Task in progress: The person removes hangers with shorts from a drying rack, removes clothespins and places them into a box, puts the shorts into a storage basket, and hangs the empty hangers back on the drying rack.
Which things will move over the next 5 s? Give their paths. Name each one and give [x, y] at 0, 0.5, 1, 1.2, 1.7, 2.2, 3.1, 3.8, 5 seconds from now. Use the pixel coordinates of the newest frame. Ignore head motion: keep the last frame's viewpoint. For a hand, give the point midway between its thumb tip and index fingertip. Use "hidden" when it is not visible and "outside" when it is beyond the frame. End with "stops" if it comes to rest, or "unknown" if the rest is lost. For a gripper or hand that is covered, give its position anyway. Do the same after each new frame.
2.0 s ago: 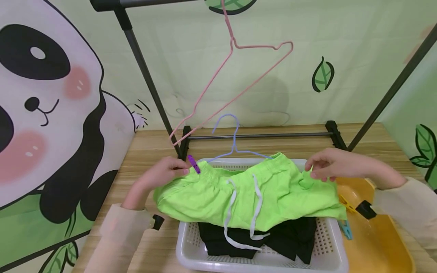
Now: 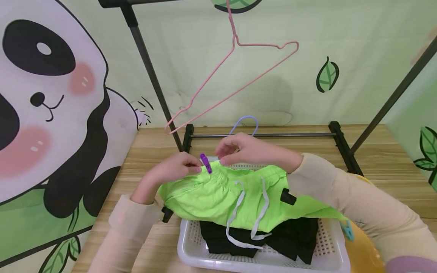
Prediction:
blue wire hanger: [253, 135] [248, 136] [245, 139] [244, 139] [244, 142] [244, 144] [244, 146] [244, 142] [243, 154]
purple clothespin: [206, 163] [205, 163] [204, 165] [205, 165] [205, 167] [205, 164] [201, 158] [208, 163] [268, 166]
right hand: [216, 158] [204, 156] [201, 160] [200, 160] [200, 160] [201, 155] [198, 150] [202, 155] [257, 158]

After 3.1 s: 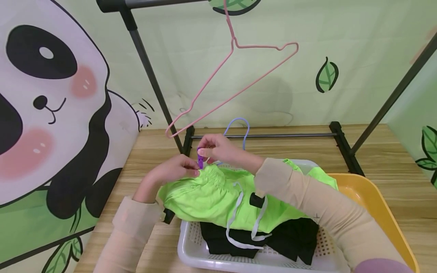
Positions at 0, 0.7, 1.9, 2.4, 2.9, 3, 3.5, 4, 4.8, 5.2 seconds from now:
purple clothespin: [201, 159] [207, 164] [268, 167] [295, 166] [314, 169] [317, 169] [334, 171] [345, 178] [350, 199] [353, 210]
right hand: [198, 151] [202, 155] [256, 158] [281, 156] [298, 157] [301, 157] [317, 159] [328, 166] [329, 186] [331, 196]

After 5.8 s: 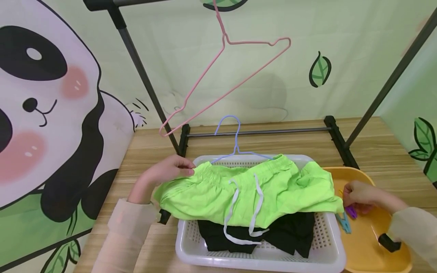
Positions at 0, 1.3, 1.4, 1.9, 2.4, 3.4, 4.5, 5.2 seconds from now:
purple clothespin: [351, 212] [356, 226] [356, 226] [356, 228] [354, 227] stops
right hand: [331, 198] [337, 209] [337, 209] [337, 210] [336, 211] [336, 201] [321, 165] [294, 157]

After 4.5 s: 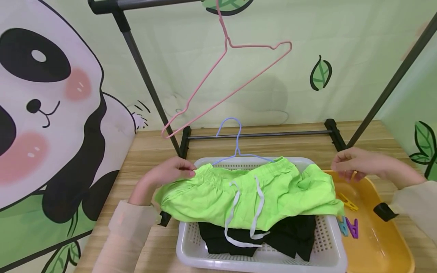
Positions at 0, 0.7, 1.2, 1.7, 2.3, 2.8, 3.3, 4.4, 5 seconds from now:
neon green shorts: hidden [247, 196] [247, 195] [247, 196] [247, 197] [248, 198] [250, 199] [259, 194] [264, 197]
blue wire hanger: hidden [238, 153] [238, 153] [238, 153] [240, 157] [240, 158] [238, 156] [245, 143] [244, 150]
right hand: [322, 167] [295, 159] [282, 155] [274, 156] [270, 165] [270, 167] [272, 165] [289, 155] [290, 156]

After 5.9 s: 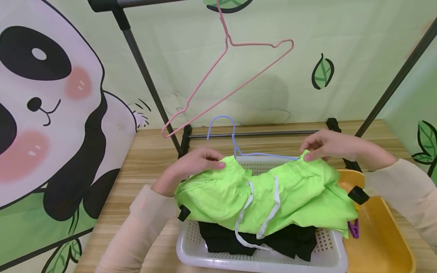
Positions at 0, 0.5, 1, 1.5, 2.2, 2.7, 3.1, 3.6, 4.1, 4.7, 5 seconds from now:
blue wire hanger: [237, 153] [229, 152] [223, 152] [222, 151] [222, 151] [223, 153] [224, 153] [224, 153] [225, 152] [228, 149] [235, 146]
left hand: [223, 163] [217, 162] [212, 162] [211, 162] [210, 162] [211, 163] [213, 164] [212, 163] stops
right hand: [293, 157] [305, 161] [312, 165] [314, 171] [309, 172] [304, 154] [294, 155] [288, 158] [288, 160] [295, 153] [301, 147]

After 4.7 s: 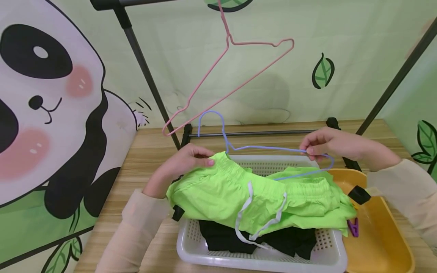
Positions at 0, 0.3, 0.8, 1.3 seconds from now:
blue wire hanger: [229, 148] [235, 144] [251, 138] [269, 132]
right hand: [295, 152] [301, 146] [317, 139] [336, 134]

